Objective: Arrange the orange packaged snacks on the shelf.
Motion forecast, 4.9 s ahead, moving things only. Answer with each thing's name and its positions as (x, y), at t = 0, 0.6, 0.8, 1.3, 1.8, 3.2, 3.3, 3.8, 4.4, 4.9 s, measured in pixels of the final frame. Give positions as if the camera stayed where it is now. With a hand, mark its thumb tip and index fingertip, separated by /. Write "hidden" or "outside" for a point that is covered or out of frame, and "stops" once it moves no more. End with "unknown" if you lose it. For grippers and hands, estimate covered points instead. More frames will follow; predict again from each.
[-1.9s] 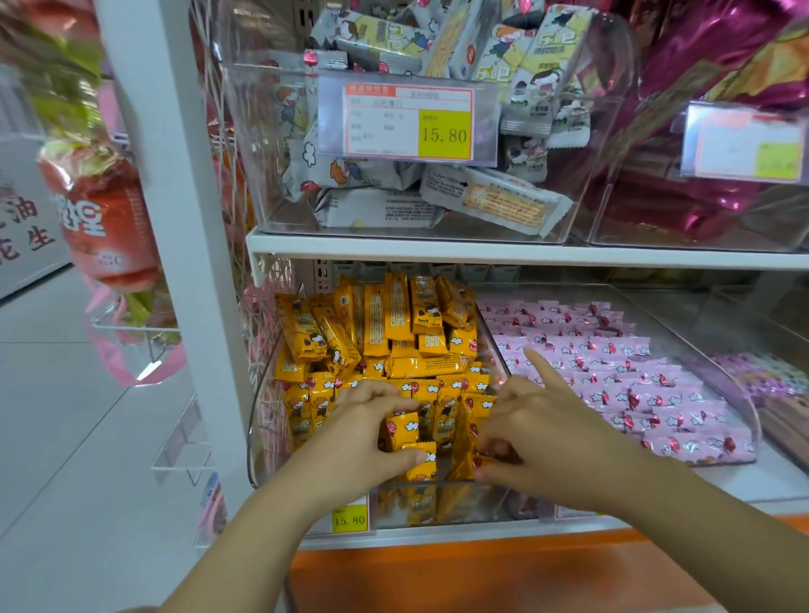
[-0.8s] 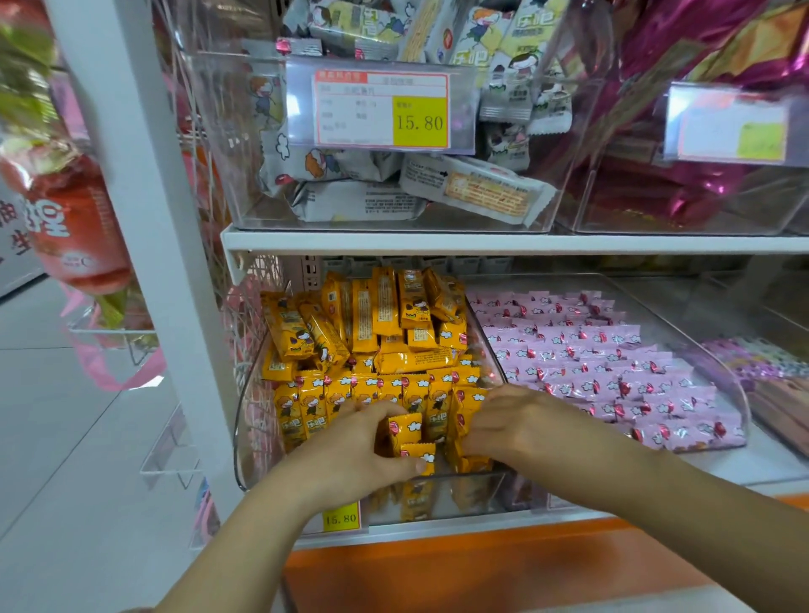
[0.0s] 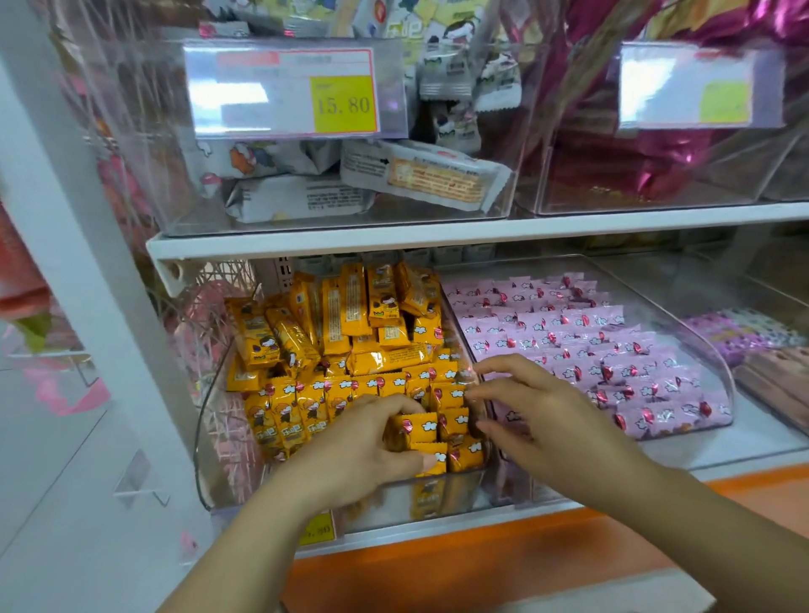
orange snack packet: (416, 428) (430, 427) (417, 424) (426, 416) (422, 418) hidden hidden hidden hidden hidden
orange snack packet: (466, 455) (466, 455) (466, 455) (466, 455) (466, 455) (431, 461) stops
orange snack packet: hidden hidden hidden hidden hidden (337, 473) (345, 469) (346, 471) (351, 461) (351, 399)
left hand: (439, 454)/(431, 407) (450, 462)/(429, 376) (449, 455)/(394, 393) (455, 450)/(415, 427) (441, 452)/(412, 428) (327, 465)/(353, 435) (340, 473)/(361, 438) (341, 486)/(355, 461) (361, 475)/(370, 446) (352, 426)/(365, 390)
right hand: (478, 426)/(460, 401) (476, 418)/(459, 395) (472, 413)/(457, 384) (471, 409)/(452, 382) (467, 463)/(486, 462) (426, 458)/(413, 460) (420, 449)/(413, 460) (424, 443)/(413, 459) (421, 441)/(413, 460) (419, 460)/(405, 446)

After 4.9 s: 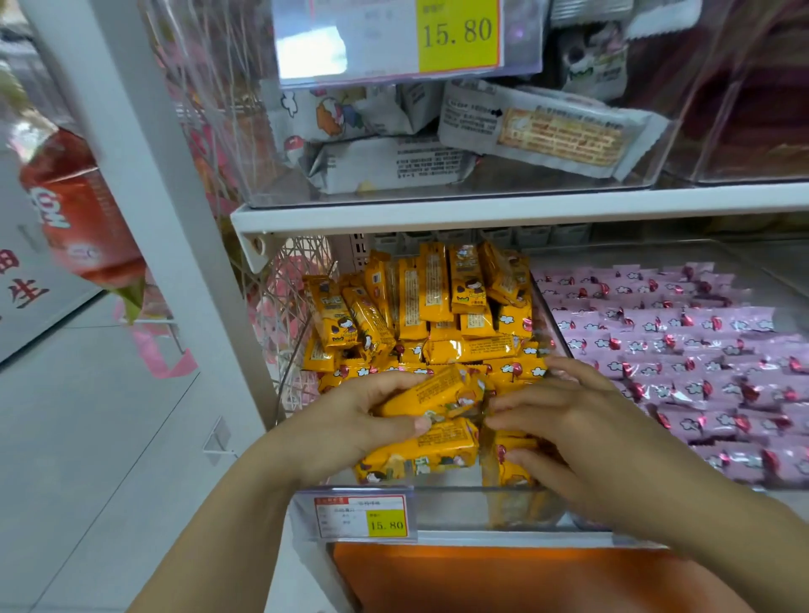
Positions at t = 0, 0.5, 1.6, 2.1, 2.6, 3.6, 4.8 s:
orange snack packet: (430, 396) (433, 372) (473, 440) stops
orange snack packet: (420, 451) (435, 437) (483, 471) stops
orange snack packet: (466, 279) (466, 279) (466, 279) (469, 280) (432, 342) (471, 356) (446, 371)
left hand: (427, 422)/(442, 383) (435, 399)/(445, 361) (462, 442)/(475, 410) (448, 411)/(463, 392) (434, 360)/(438, 324) (442, 413)/(432, 411) (427, 429)/(429, 376)
right hand: (502, 471)/(483, 451) (456, 428)/(481, 392) (465, 312)/(456, 295) (473, 308)/(474, 288) (468, 414)/(459, 405) (465, 364)/(472, 329) (411, 357)/(399, 337)

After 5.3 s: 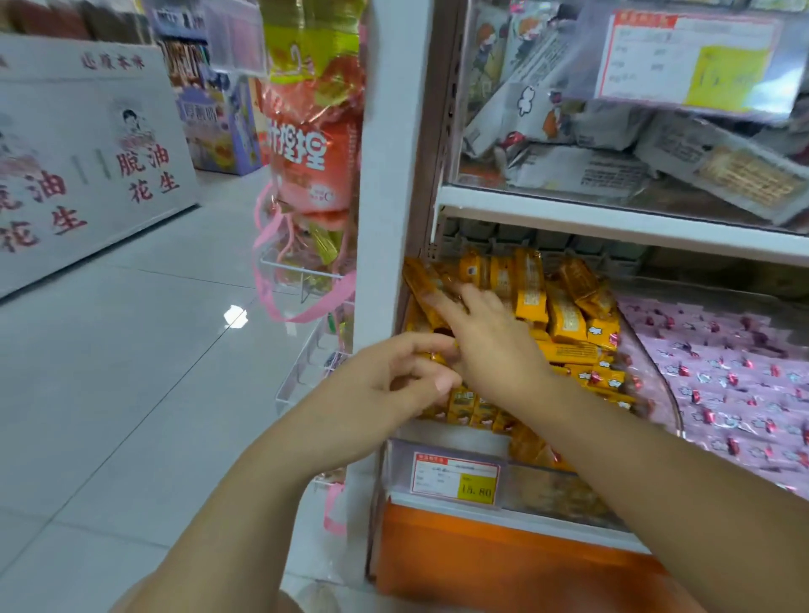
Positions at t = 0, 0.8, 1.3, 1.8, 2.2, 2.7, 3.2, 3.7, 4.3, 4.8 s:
orange snack packet: (426, 288) (529, 336) (576, 339) (557, 363) (543, 447) stops
orange snack packet: (489, 322) (507, 358) (529, 365) (497, 365) (516, 402) (535, 422) stops
orange snack packet: (584, 286) (584, 286) (584, 286) (584, 286) (584, 286) (584, 286) (588, 285) (676, 358) (598, 377) (529, 388)
left hand: (453, 375)/(468, 340) (508, 341)/(523, 348) (535, 355)/(540, 343) (506, 349)/(505, 337) (509, 426)/(520, 386) (543, 431)/(535, 405) (542, 431)/(537, 406) (537, 425)/(535, 400) (521, 404)/(525, 376) (497, 394)/(508, 379)
right hand: (447, 349)/(424, 288) (531, 414)/(511, 362) (571, 395)/(551, 360) (536, 357)/(545, 326) (520, 447)/(512, 423) (586, 331)/(589, 286) (586, 299)/(587, 278) (684, 369)/(720, 357) (609, 371)/(644, 344) (528, 388)/(515, 341)

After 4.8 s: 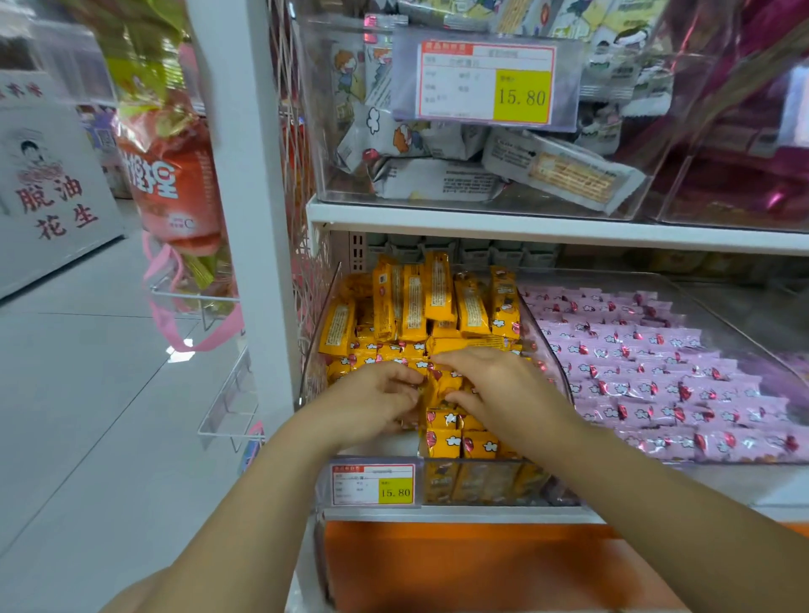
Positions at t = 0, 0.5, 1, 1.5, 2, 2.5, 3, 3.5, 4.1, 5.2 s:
orange snack packet: (439, 287) (439, 287) (438, 288) (479, 343) (414, 413) (416, 443) stops
orange snack packet: (471, 307) (471, 307) (471, 307) (471, 307) (471, 307) (468, 309) (500, 291) (434, 365) (415, 415) (414, 416)
orange snack packet: (504, 305) (504, 305) (504, 305) (504, 305) (504, 305) (504, 305) (504, 305) (504, 305) (504, 305) (431, 360)
left hand: (415, 395)/(426, 379) (437, 394)/(437, 379) (433, 395)/(433, 376) (418, 383)/(421, 359) (399, 375)/(416, 370) (417, 410)/(427, 419) (413, 410)/(423, 414) (407, 410)/(407, 370) (409, 386)/(418, 396) (399, 401)/(380, 345)
right hand: (439, 386)/(425, 342) (460, 345)/(445, 317) (446, 315)/(439, 288) (518, 305)/(518, 304) (414, 383)/(411, 385) (456, 337)/(455, 293) (502, 290)/(501, 259) (435, 341)/(437, 322) (437, 363)/(429, 345) (430, 358)/(410, 334)

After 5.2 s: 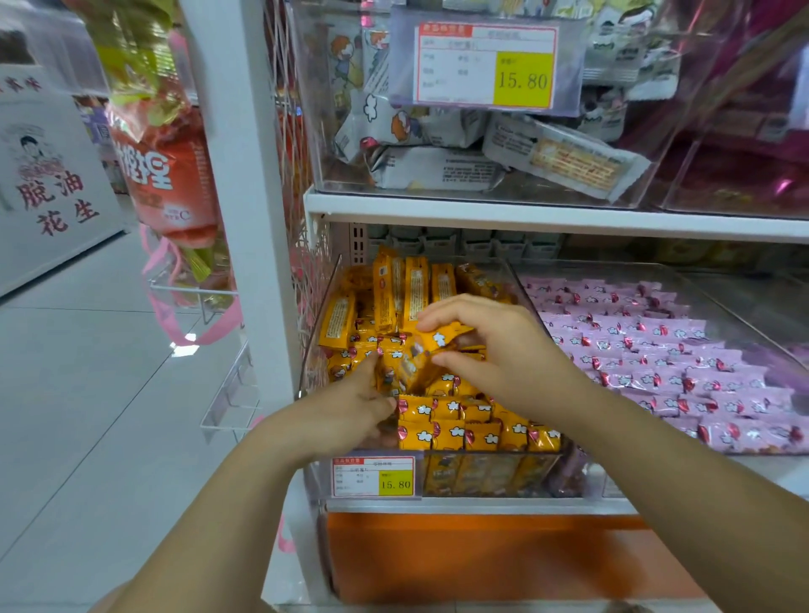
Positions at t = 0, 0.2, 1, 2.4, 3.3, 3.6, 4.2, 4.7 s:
orange snack packet: (430, 351) (410, 368) (411, 384) hidden hidden hidden hidden hidden
orange snack packet: hidden hidden (455, 338) (387, 391) (387, 436) stops
orange snack packet: (442, 284) (442, 284) (442, 284) (442, 284) (443, 304) (448, 331) (380, 392) (389, 410)
left hand: (400, 393)/(380, 337) (404, 402)/(398, 355) (404, 393)/(420, 374) (351, 387)/(362, 341) (362, 404)/(388, 377) (355, 402)/(379, 371) (348, 398)/(353, 339) (365, 408)/(388, 382)
right hand: (430, 350)/(410, 326) (433, 352)/(394, 349) (458, 337)/(453, 301) (377, 385)/(398, 347) (435, 332)/(438, 307) (461, 330)/(470, 287) (372, 385)/(370, 364) (408, 342)/(393, 319)

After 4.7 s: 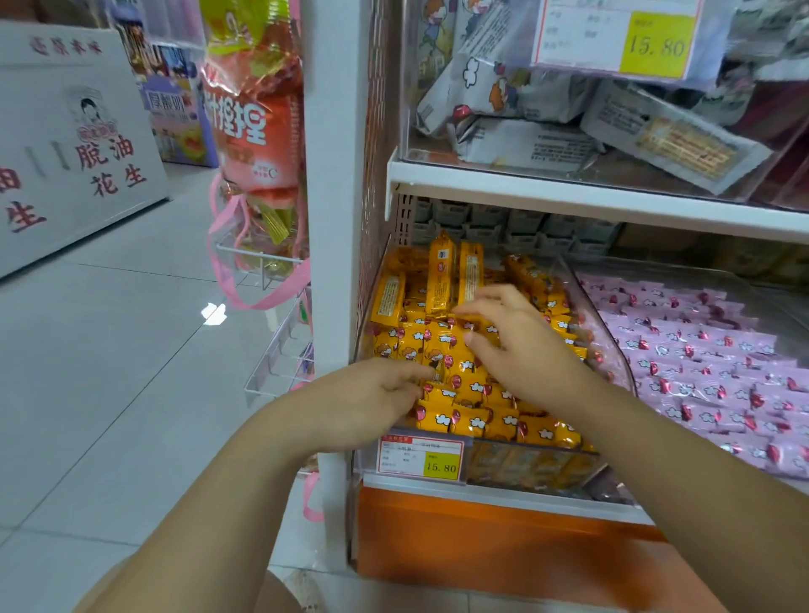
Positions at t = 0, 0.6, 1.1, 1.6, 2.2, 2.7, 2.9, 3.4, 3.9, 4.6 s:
orange snack packet: (470, 276) (504, 303) (454, 327) (433, 371) (426, 367) (426, 367) hidden hidden hidden hidden
orange snack packet: (388, 297) (388, 297) (388, 297) (388, 297) (387, 304) (428, 272) (431, 313) (407, 387) (403, 412) (404, 412)
left hand: (415, 388)/(437, 366) (417, 394)/(444, 369) (413, 391)/(421, 351) (418, 390)/(423, 334) (363, 339)/(396, 326) (357, 334)/(381, 328) (378, 340)/(394, 309) (387, 385)/(410, 342) (377, 404)/(401, 376) (387, 394)/(401, 378)
right hand: (462, 327)/(447, 303) (521, 307)/(534, 275) (464, 315)/(472, 278) (432, 360)/(413, 352) (393, 329)/(378, 283) (436, 274)/(429, 242) (449, 287)/(435, 274) (400, 390)/(386, 355) (422, 336)/(410, 314) (433, 291)/(423, 274)

